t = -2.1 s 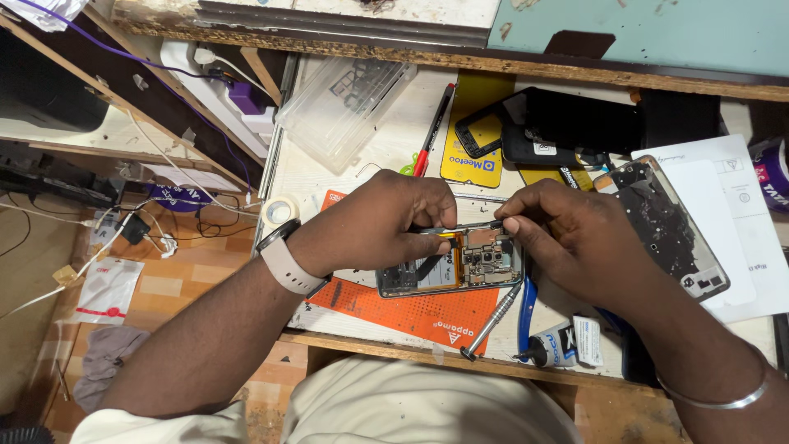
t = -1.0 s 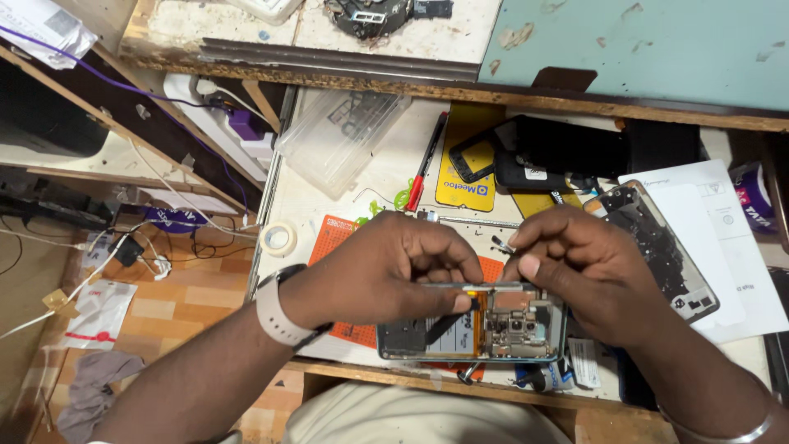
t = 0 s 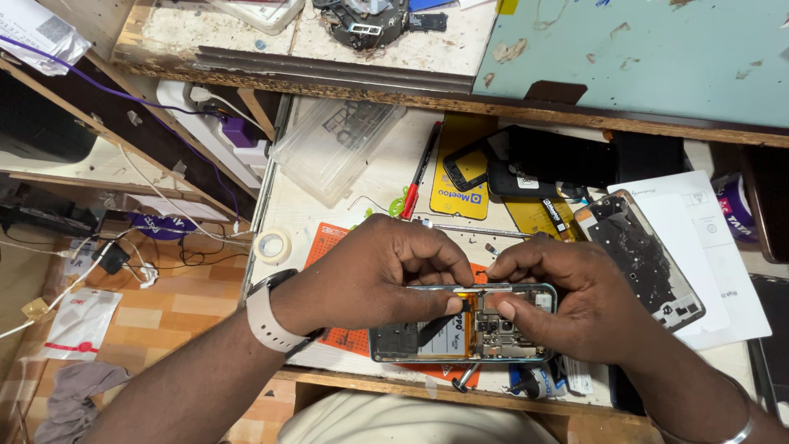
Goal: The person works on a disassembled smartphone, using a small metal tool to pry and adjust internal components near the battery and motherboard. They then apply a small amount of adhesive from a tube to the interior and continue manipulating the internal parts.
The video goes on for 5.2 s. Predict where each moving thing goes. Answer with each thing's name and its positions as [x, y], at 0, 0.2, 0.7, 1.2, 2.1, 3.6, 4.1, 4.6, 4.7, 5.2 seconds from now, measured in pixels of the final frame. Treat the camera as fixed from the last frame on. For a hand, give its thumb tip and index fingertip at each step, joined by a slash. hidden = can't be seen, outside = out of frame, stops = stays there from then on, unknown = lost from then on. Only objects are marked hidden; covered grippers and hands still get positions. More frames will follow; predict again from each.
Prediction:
opened smartphone with exposed battery and motherboard: [464, 324] [464, 322] [465, 327] [464, 327] [463, 330] [460, 338] [458, 340] [459, 343] stops
left hand: [455, 309]/[466, 291] [457, 305]/[468, 288] [460, 310]/[476, 290] [459, 313]/[464, 293] [456, 313]/[467, 295] [459, 315]/[476, 298] [458, 322]/[480, 305] [458, 323]/[474, 309] [457, 326]/[474, 311] [455, 327]/[463, 312]
right hand: [500, 309]/[494, 279] [501, 307]/[494, 284] [500, 313]/[494, 291] [502, 313]/[497, 286] [501, 313]/[492, 287] [501, 320]/[507, 301] [499, 322]/[503, 301] [540, 258]/[531, 238] stops

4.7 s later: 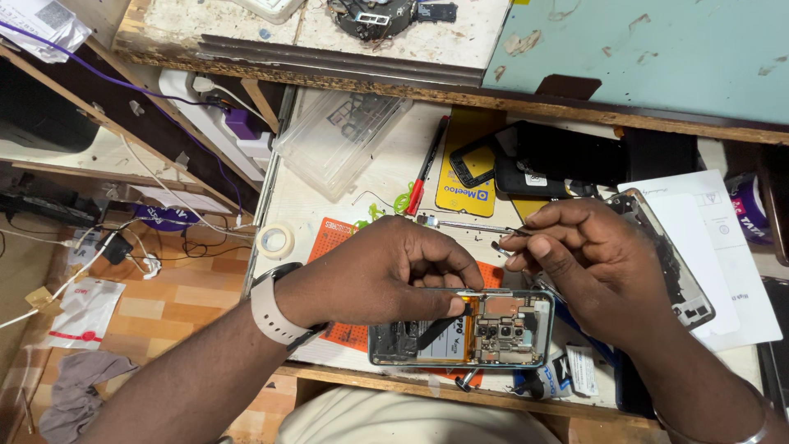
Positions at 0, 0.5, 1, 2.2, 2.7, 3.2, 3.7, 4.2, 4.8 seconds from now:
thin small metal pin tool: [518, 232] [515, 233] [502, 274] [486, 255] [480, 262] [482, 258] [484, 253] [480, 256] [486, 241]
left hand: [460, 311]/[477, 296] [458, 312]/[466, 298] [456, 308]/[471, 294] [455, 289]/[463, 287] [452, 296]/[453, 297] [447, 295]/[460, 291] [451, 288]/[463, 284] [452, 289]/[459, 290] [454, 279]/[460, 277]
right hand: [543, 245]/[532, 226] [540, 247]/[529, 228] [523, 281]/[526, 269] [503, 264]/[505, 260] [494, 273]/[498, 262] [496, 265]/[502, 257] [499, 261]/[504, 254] [494, 263]/[500, 253] [500, 250]/[506, 242]

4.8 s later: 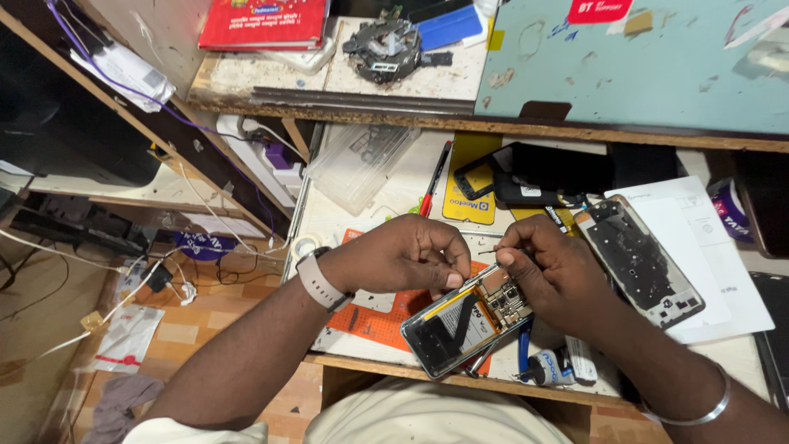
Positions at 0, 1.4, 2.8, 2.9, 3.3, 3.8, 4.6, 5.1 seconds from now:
opened smartphone with exposed battery and motherboard: [472, 318] [472, 326] [464, 301] stops
thin small metal pin tool: [488, 252] [484, 261] [481, 229] [480, 230] [488, 234] [499, 239] [510, 226] hidden
left hand: [459, 284]/[465, 283] [457, 309]/[441, 295] [441, 234]/[454, 197] [447, 240]/[457, 198] [468, 263]/[477, 192] [486, 249]/[486, 240] [452, 235]/[443, 235] [450, 333]/[426, 265]
right hand: [501, 258]/[507, 251] [495, 267]/[504, 259] [494, 245]/[497, 238] [504, 244]/[496, 235] [477, 276]/[476, 258] [507, 246]/[503, 241] [519, 234]/[520, 232] [512, 244]/[515, 245]

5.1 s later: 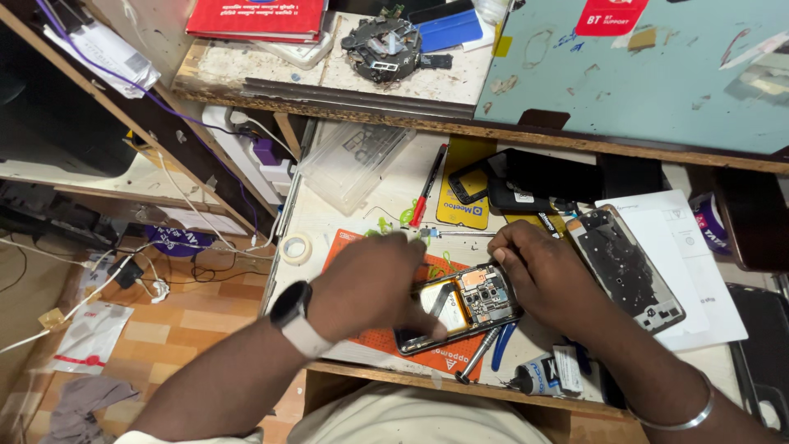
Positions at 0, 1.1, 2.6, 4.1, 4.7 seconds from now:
opened smartphone with exposed battery and motherboard: [456, 308] [477, 281] [477, 278] [493, 282] [483, 294]
left hand: [434, 340]/[412, 271] [458, 290]/[459, 254] [459, 289]/[452, 255] [449, 263]/[461, 251] [448, 265]/[457, 266]
right hand: [497, 253]/[500, 254] [491, 278]/[498, 247] [487, 289]/[486, 274] [491, 283]/[484, 241] [493, 292]/[489, 264]

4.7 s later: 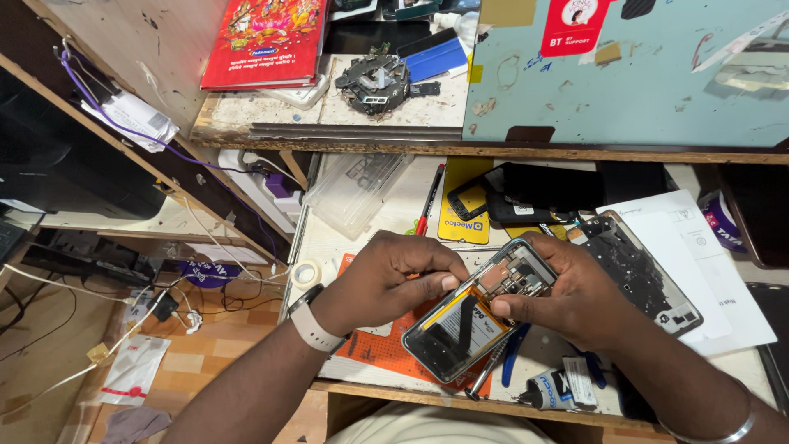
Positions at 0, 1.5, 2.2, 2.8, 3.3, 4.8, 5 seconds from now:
left hand: [451, 283]/[461, 283] [449, 284]/[461, 281] [451, 286]/[457, 271] [451, 288]/[462, 285] [451, 286]/[462, 274] [467, 299]/[477, 275] [468, 299]/[476, 275]

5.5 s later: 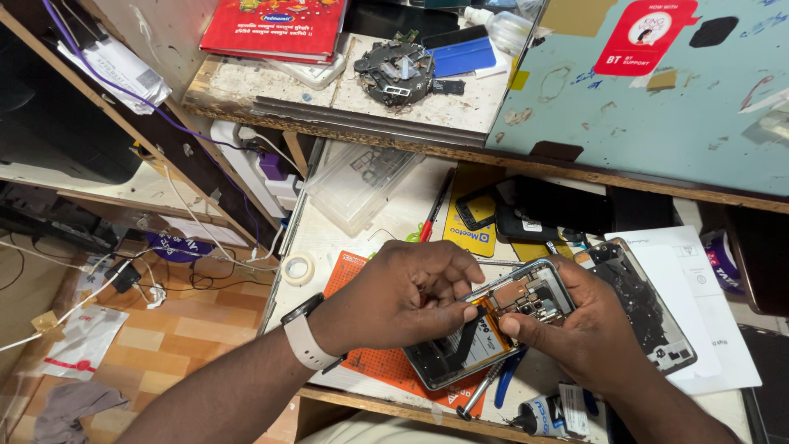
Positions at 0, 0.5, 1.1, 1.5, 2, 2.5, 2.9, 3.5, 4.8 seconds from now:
opened smartphone with exposed battery and motherboard: [487, 324] [485, 326] [476, 339] [477, 332] [476, 327] [477, 321] stops
left hand: [471, 313]/[479, 285] [466, 318]/[477, 287] [455, 306]/[463, 309] [455, 287]/[460, 294] [450, 278]/[464, 272] [457, 290]/[463, 285] [459, 297]/[462, 299] [460, 294]/[465, 293] [454, 294]/[456, 299]
right hand: [507, 324]/[507, 298] [505, 328]/[506, 302] [498, 341]/[498, 309] [497, 337]/[498, 309] [497, 330]/[499, 297] stops

